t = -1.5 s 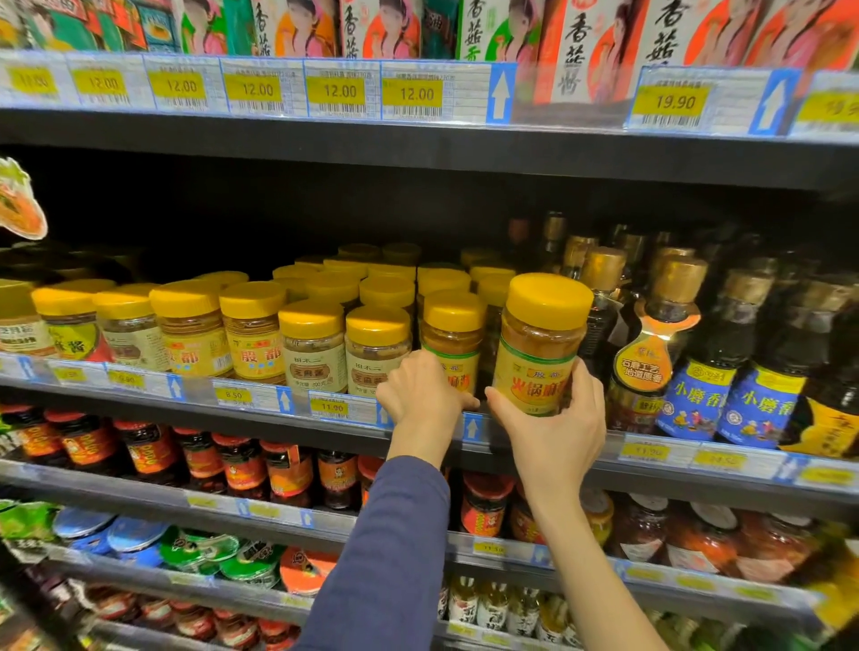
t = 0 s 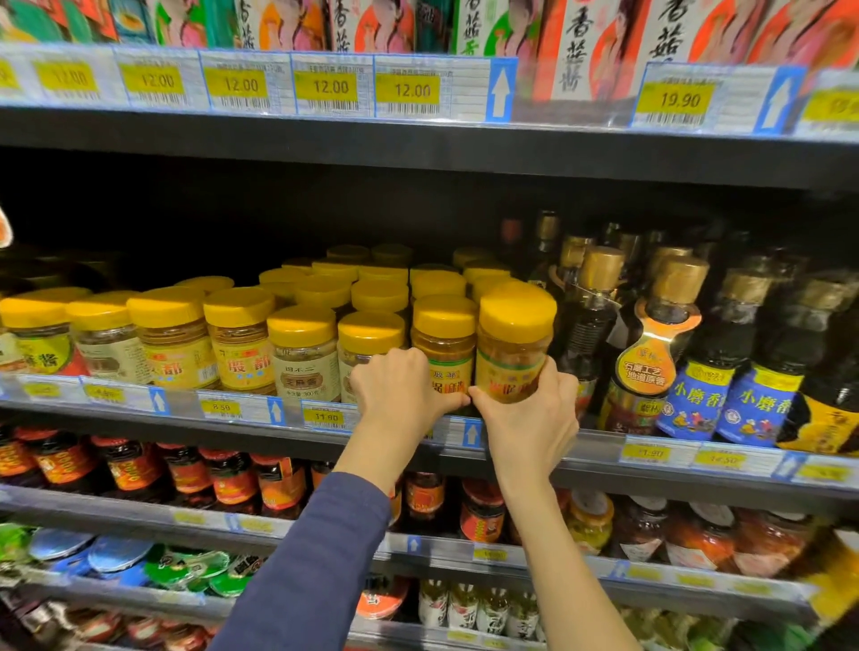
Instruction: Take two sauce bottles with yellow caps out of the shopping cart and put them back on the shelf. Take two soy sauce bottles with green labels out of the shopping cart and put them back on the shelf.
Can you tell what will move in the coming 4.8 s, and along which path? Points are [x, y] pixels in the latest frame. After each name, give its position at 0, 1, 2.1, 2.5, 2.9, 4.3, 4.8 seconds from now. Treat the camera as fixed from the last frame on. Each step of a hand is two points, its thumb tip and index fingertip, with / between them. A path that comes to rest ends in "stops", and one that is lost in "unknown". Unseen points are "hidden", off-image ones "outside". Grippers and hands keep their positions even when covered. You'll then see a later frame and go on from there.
yellow-capped jar with green and yellow label: [444, 345] [445, 349] [439, 365] [439, 365] hidden hidden hidden
left hand: [472, 388]/[415, 375] [470, 391]/[414, 376] [388, 381]/[379, 342] outside unknown
right hand: [471, 383]/[534, 357] [482, 393]/[544, 374] [444, 376]/[472, 322] [71, 475]/[76, 376] outside outside outside

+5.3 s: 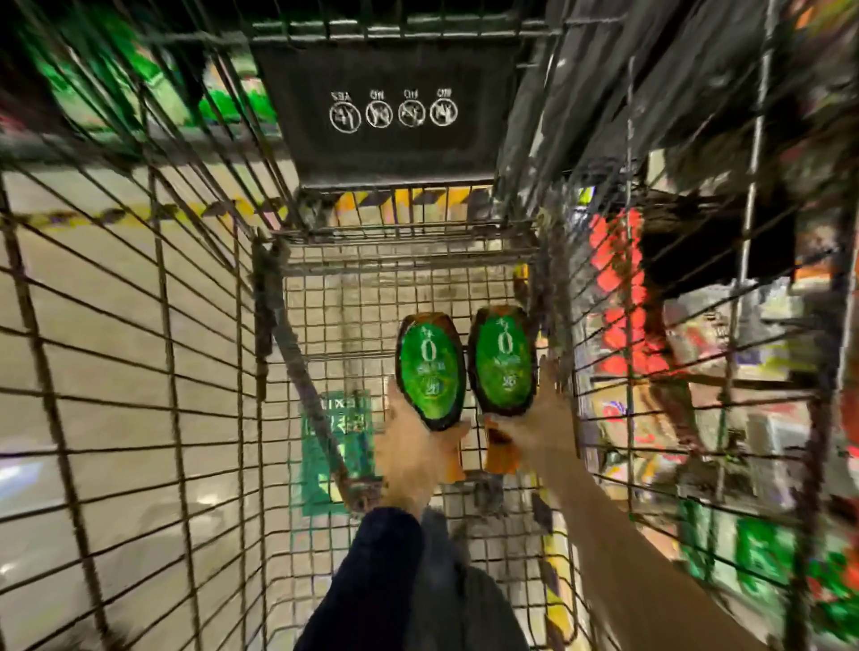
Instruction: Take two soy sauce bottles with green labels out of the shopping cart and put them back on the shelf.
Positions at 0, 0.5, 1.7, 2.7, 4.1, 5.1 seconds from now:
dark sauce bottle with green label: [431, 383] [431, 373] [237, 175] hidden hidden hidden
dark sauce bottle with green label: [503, 373] [501, 367] [758, 126] hidden hidden hidden
left hand: [469, 423]/[398, 382] [473, 411]/[397, 342] [430, 313]/[94, 101] unknown
right hand: [478, 415]/[535, 362] [466, 399]/[533, 355] [538, 266]/[812, 84] unknown

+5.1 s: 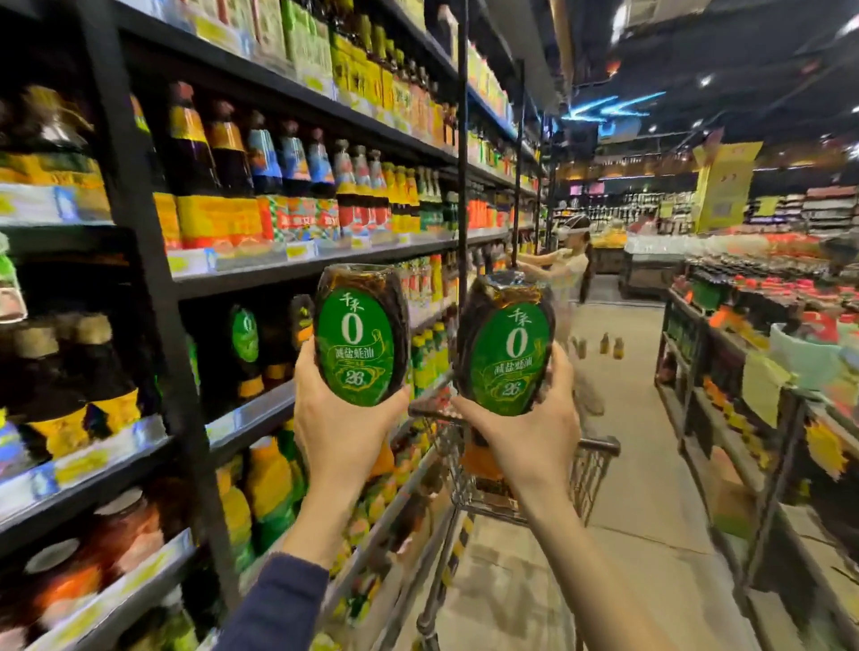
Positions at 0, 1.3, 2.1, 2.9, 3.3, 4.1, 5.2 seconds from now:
dark sauce bottle with green label: [360, 352] [233, 335] [229, 354] [227, 357] [225, 362] stops
dark sauce bottle with green label: [505, 360] [290, 320] [276, 342] [273, 342] stops
left hand: [409, 387]/[315, 332] [266, 342]/[199, 336] [257, 361]/[198, 359] [253, 367]/[192, 364] [252, 381]/[194, 371] [248, 386]/[192, 368] [297, 374]/[261, 365]
right hand: [453, 399]/[549, 337] [265, 343]/[301, 309] [260, 363]/[291, 329] [259, 364]/[291, 332] [259, 368]/[287, 335] [259, 372]/[280, 336] [284, 327]/[260, 290]

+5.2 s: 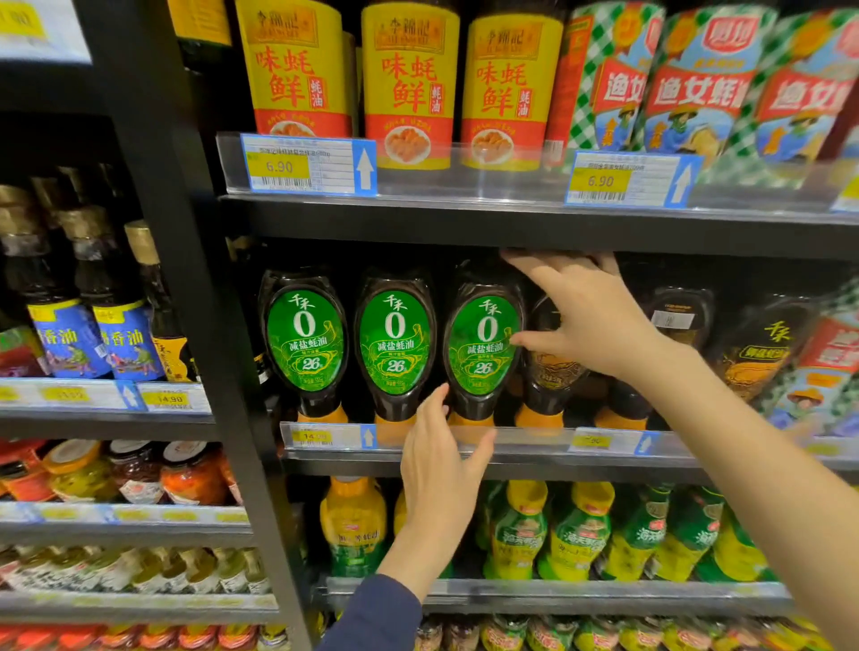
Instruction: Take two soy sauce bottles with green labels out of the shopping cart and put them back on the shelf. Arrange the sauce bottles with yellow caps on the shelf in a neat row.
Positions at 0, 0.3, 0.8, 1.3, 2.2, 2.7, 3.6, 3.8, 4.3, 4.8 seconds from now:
dark sauce bottle with green label: [395, 349] [395, 349] [395, 349] [397, 343] [397, 342] [398, 344] [352, 364] [352, 364] hidden hidden
left hand: [495, 428]/[449, 378] [493, 404]/[431, 361] [479, 396]/[429, 357] [411, 410]/[377, 391] [411, 395]/[359, 382] [406, 398]/[360, 382] [75, 571]/[97, 495] outside outside outside
right hand: [511, 336]/[507, 247] [521, 318]/[489, 258] [521, 321]/[492, 261] [447, 312]/[432, 252] [406, 291]/[391, 262] [408, 297]/[392, 261] [198, 467]/[201, 393] outside/[3, 442] outside outside

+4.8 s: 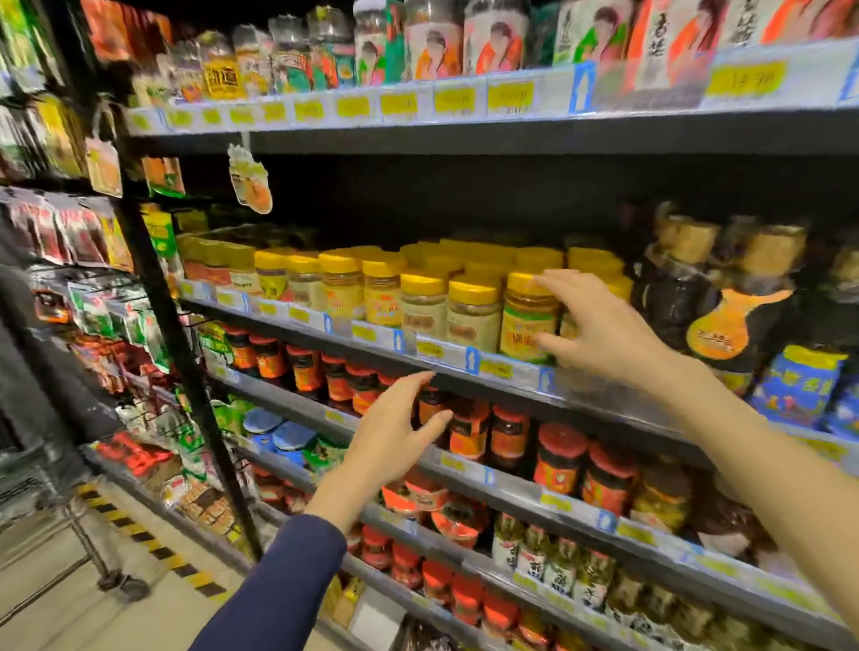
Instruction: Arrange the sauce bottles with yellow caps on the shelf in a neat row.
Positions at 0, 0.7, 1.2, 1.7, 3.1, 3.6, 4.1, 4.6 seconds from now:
yellow-capped jar with green and yellow label: [595, 319] [595, 319] [588, 324] [585, 323] [566, 310] stops
left hand: [450, 408]/[434, 362] [534, 315]/[528, 252] [545, 280]/[543, 250] [541, 282]/[539, 253] [423, 288]/[429, 267] [420, 289]/[428, 267] [382, 262]/[389, 244] [335, 310]/[321, 293]
right hand: [535, 340]/[532, 276] [598, 299]/[600, 253] [574, 296]/[601, 262] [576, 296]/[608, 281] [455, 291]/[485, 262] [458, 291]/[483, 264] [446, 283]/[469, 257] [370, 268]/[385, 239]

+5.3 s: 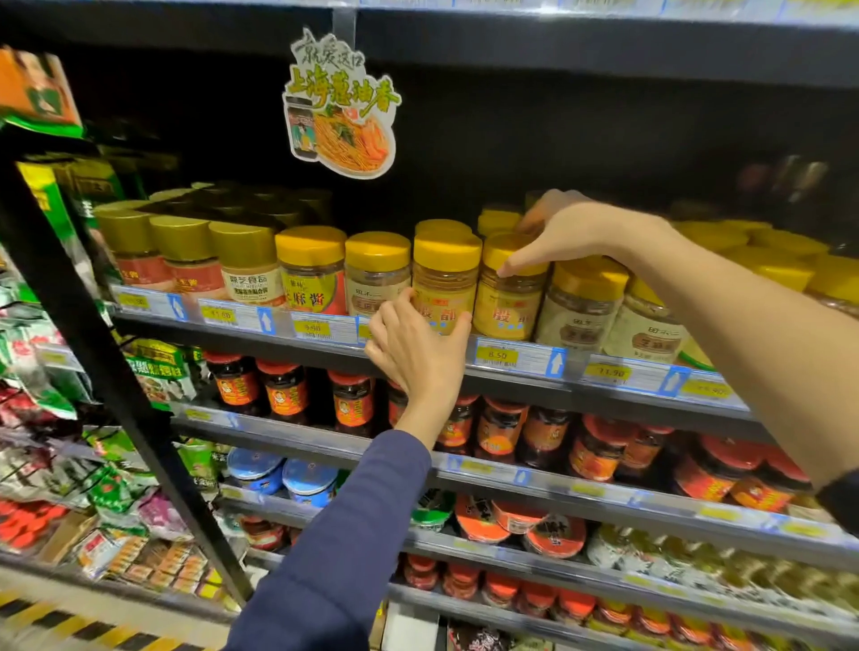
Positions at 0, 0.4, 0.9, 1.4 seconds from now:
right hand: [496, 267]/[519, 227] [478, 262]/[498, 215] [454, 261]/[463, 218] [463, 264]/[473, 213]

